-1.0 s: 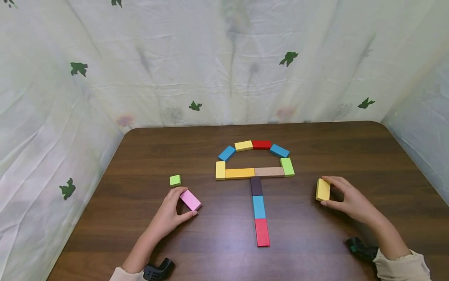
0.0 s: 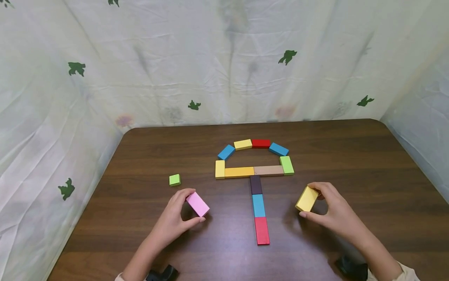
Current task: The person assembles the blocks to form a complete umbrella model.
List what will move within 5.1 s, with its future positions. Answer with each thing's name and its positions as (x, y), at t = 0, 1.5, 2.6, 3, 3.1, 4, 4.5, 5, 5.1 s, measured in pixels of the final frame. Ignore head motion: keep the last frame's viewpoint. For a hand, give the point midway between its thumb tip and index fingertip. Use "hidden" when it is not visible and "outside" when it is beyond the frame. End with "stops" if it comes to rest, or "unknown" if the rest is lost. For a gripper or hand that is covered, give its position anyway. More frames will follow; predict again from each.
pink rectangular block: (198, 204) (227, 237) (228, 238) (228, 237) (228, 237) (228, 238) (231, 237) (236, 239) (236, 239)
yellow rectangular block: (307, 199) (274, 251) (273, 257) (270, 260) (268, 260) (262, 257) stops
left hand: (193, 205) (223, 237) stops
right hand: (298, 202) (263, 255) (266, 254) (266, 254) (265, 254) (262, 256) stops

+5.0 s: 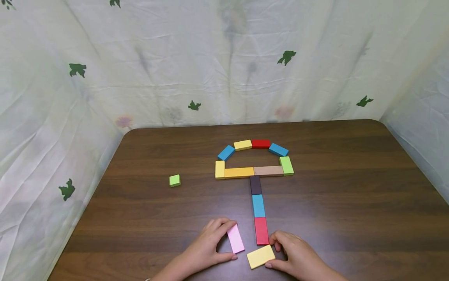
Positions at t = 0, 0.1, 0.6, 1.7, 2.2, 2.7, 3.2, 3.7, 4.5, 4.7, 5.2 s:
right hand: (261, 256) (261, 256) (261, 256) (259, 259) (255, 254) (251, 242) stops

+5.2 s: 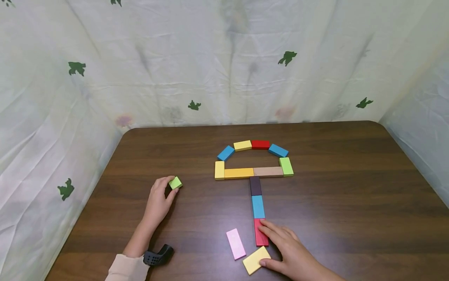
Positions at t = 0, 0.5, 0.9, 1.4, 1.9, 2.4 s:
small green square block: (175, 183) (183, 181) (199, 184) (220, 200) (228, 212) hidden
left hand: (170, 183) (178, 182) (194, 187) (215, 201) (224, 212) unknown

